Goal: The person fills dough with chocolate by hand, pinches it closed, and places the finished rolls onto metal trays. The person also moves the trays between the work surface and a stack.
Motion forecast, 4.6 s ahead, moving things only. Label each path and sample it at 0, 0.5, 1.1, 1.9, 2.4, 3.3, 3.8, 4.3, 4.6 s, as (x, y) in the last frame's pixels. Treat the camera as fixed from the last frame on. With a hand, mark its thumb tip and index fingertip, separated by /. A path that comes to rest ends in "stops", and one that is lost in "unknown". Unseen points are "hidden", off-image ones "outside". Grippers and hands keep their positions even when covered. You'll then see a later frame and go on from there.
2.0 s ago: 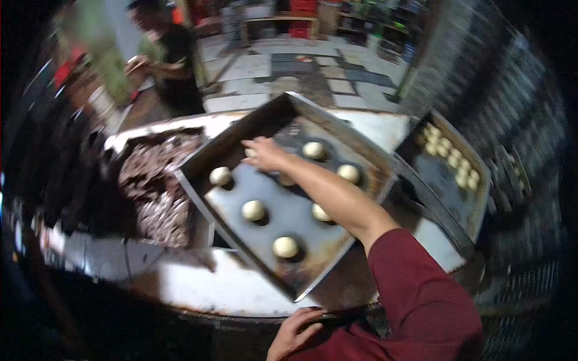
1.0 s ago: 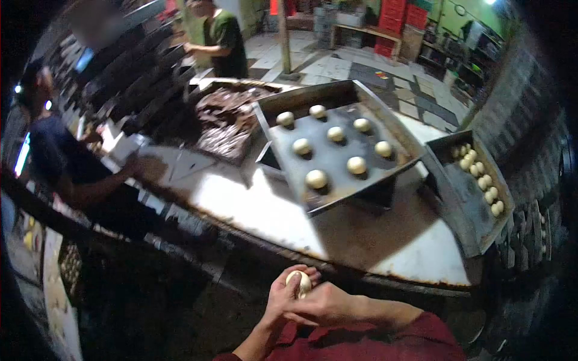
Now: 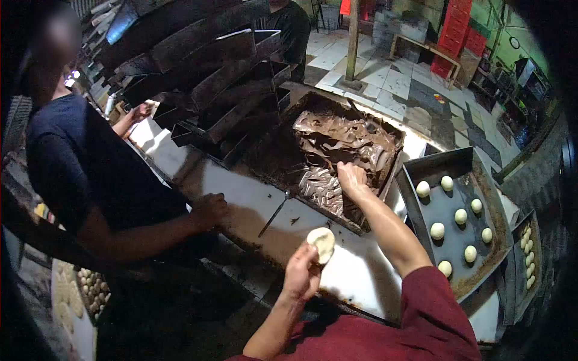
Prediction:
pale dough ball: (321, 245) (329, 243) outside hidden (489, 335) (512, 202) hidden hidden hidden
thin metal spreading knife: (336, 166) (352, 226) (363, 255) stops
left hand: (314, 244)/(322, 233) (302, 227)/(314, 207) (359, 359)/(359, 323) (503, 324)/(501, 318) (459, 342)/(460, 330) (430, 351)/(438, 335) outside unknown
right hand: (344, 168)/(345, 169) (375, 242)/(368, 226) (379, 350)/(367, 349) (486, 350)/(489, 345) (476, 330)/(477, 327) (497, 197)/(497, 185) (482, 236)/(482, 215) outside outside

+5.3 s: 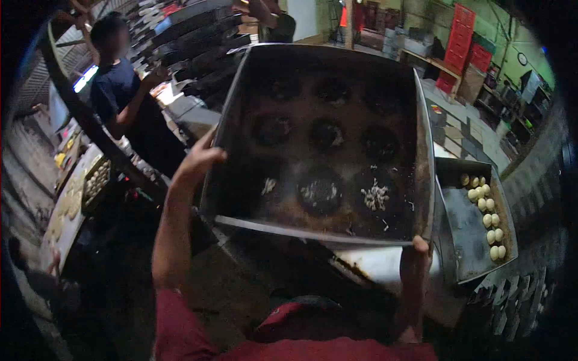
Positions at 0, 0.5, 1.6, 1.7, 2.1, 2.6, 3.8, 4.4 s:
pale dough ball: (491, 236) (491, 236) (479, 217) (419, 230) (200, 242) (211, 185) (209, 131) (196, 186)
square metal baking tray with nine round marks: (321, 149) (334, 113) (345, 127) stops
thin metal spreading knife: (256, 148) (256, 148) (256, 148) (256, 148) (256, 148) hidden (238, 129) (253, 149)
left hand: (224, 155)/(225, 131) (281, 96)/(294, 88) (329, 237)/(337, 231) (314, 238)/(330, 236) (187, 242)/(199, 229) (211, 181)/(212, 175) (195, 129)/(209, 122) (191, 180)/(200, 173)
right hand: (414, 242)/(415, 225) (373, 181)/(383, 182) (475, 220)/(481, 216) (407, 241)/(413, 236) (196, 196)/(200, 191) (235, 150)/(237, 143) (241, 135)/(240, 130) (188, 183)/(190, 175)

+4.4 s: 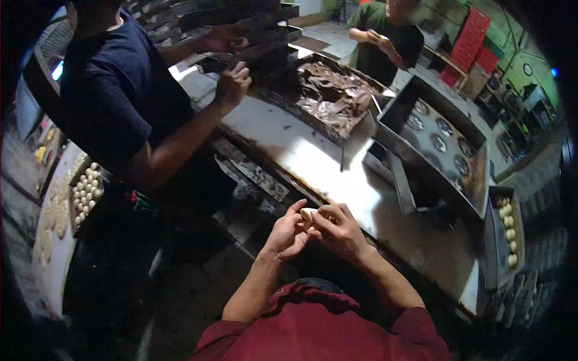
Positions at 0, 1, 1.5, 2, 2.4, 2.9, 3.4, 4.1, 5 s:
pale dough ball: (308, 218) hidden hidden (443, 155) (435, 162) stops
pale dough ball: (497, 271) (497, 271) (497, 271) (497, 271) (497, 271) (471, 278) (302, 270) (304, 138) (287, 162)
thin metal spreading knife: (342, 155) (342, 155) (342, 155) (342, 155) (342, 155) (342, 155) (342, 155) (326, 90) (346, 144)
left hand: (307, 212)/(313, 199) (433, 263)/(431, 253) (430, 255)/(436, 244) (426, 261)/(432, 249) (436, 277)/(433, 262) (460, 282)/(457, 276) (300, 274)/(300, 257) (306, 139)/(306, 130) (280, 166)/(289, 154)
right hand: (319, 223)/(319, 210) (440, 261)/(441, 254) (440, 260)/(446, 254) (450, 157)/(449, 148) (508, 236)/(510, 233) (471, 290)/(477, 283) (335, 172)/(346, 166) (329, 89)/(329, 93) (346, 151)/(348, 145)

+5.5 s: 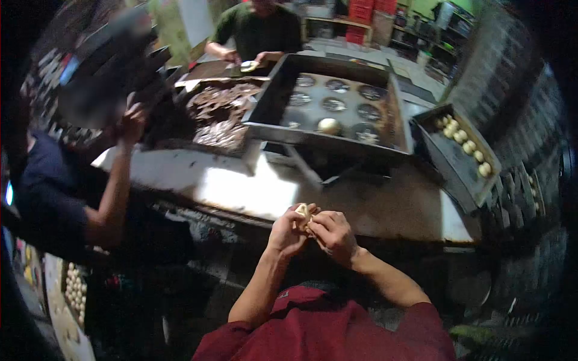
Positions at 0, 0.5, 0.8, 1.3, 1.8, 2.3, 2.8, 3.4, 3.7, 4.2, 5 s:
pale dough ball: (303, 216) (425, 197) (424, 191) (422, 181) (420, 171) (365, 130) stops
pale dough ball: (459, 180) (459, 180) (459, 180) hidden hidden hidden (473, 163) (247, 305) (228, 256) (191, 176) (181, 158)
thin metal spreading knife: (256, 161) (256, 161) (256, 161) (256, 161) (256, 161) (256, 161) (256, 161) (256, 161) (242, 155) (214, 112) (243, 150)
left hand: (302, 215)/(309, 204) (430, 199)/(426, 193) (408, 203)/(406, 190) (355, 226)/(359, 215) (339, 223)/(347, 211) (387, 230)/(385, 219) (431, 236)/(424, 223) (235, 307)/(239, 286) (233, 259)/(231, 249) (188, 182)/(196, 174) (175, 166)/(180, 151)
right hand: (310, 230)/(312, 219) (434, 204)/(436, 196) (416, 203)/(426, 188) (411, 184)/(416, 181) (418, 171)/(419, 161) (438, 115)/(436, 110) (467, 167)/(470, 163) (231, 231)/(232, 223) (241, 161)/(246, 152) (217, 114)/(218, 114) (242, 157)/(239, 150)

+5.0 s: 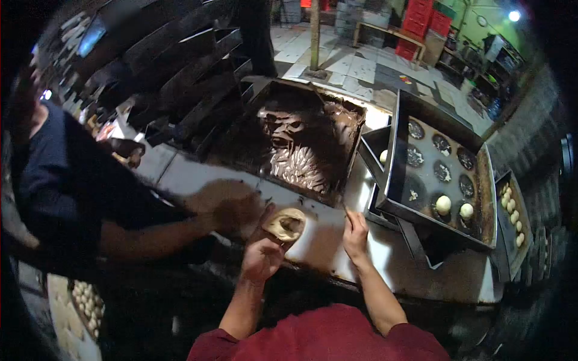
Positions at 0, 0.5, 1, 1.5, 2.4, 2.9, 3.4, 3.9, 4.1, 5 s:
pale dough ball: (286, 225) (329, 319) outside hidden hidden (415, 187) stops
pale dough ball: (504, 202) (504, 202) (504, 202) (504, 202) (504, 202) (504, 202) (500, 199) (506, 214) (421, 325) (325, 270)
thin metal spreading knife: (343, 204) (340, 220) (340, 220) (340, 220) (340, 220) (340, 220) hidden hidden hidden (312, 218)
left hand: (275, 236)/(276, 206) (326, 321)/(324, 297) outside/(390, 354) (476, 276)/(478, 266) (448, 301)/(453, 287) (443, 302)/(446, 288) (463, 295)/(460, 287) (468, 313)/(466, 302) (422, 344)/(433, 334) (336, 274)/(329, 258)
right hand: (347, 217)/(345, 207) (338, 320)/(333, 317) outside/(391, 359) (486, 284)/(487, 280) (461, 283)/(463, 277) (421, 193)/(419, 182) (506, 196)/(507, 192) (514, 222)/(515, 220) (442, 338)/(446, 333) (327, 223)/(323, 214)

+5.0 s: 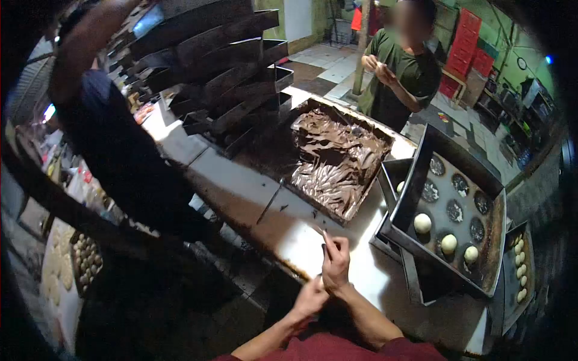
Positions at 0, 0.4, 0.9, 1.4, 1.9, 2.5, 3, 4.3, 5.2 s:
pale dough ball: (321, 283) (284, 233) (295, 203) (317, 299) (354, 349) hidden hidden (456, 211) (456, 211)
pale dough ball: (520, 272) (520, 272) (520, 272) (520, 272) (520, 272) (520, 272) (520, 272) (519, 272) outside
thin metal spreading knife: (319, 230) (329, 159) (327, 212) (350, 239) stops
left hand: (329, 288)/(327, 272) (272, 222)/(282, 220) (276, 198)/(295, 187) (317, 307)/(313, 281) outside/(367, 354) (461, 326)/(464, 315) (441, 340)/(442, 328) (450, 345)/(447, 337) outside
right hand: (332, 237)/(330, 227) (332, 161)/(333, 161) (340, 228)/(337, 210) (324, 285)/(316, 289) outside (471, 309)/(472, 301) (461, 310)/(463, 305) (522, 265)/(524, 263) (333, 326)/(338, 317)

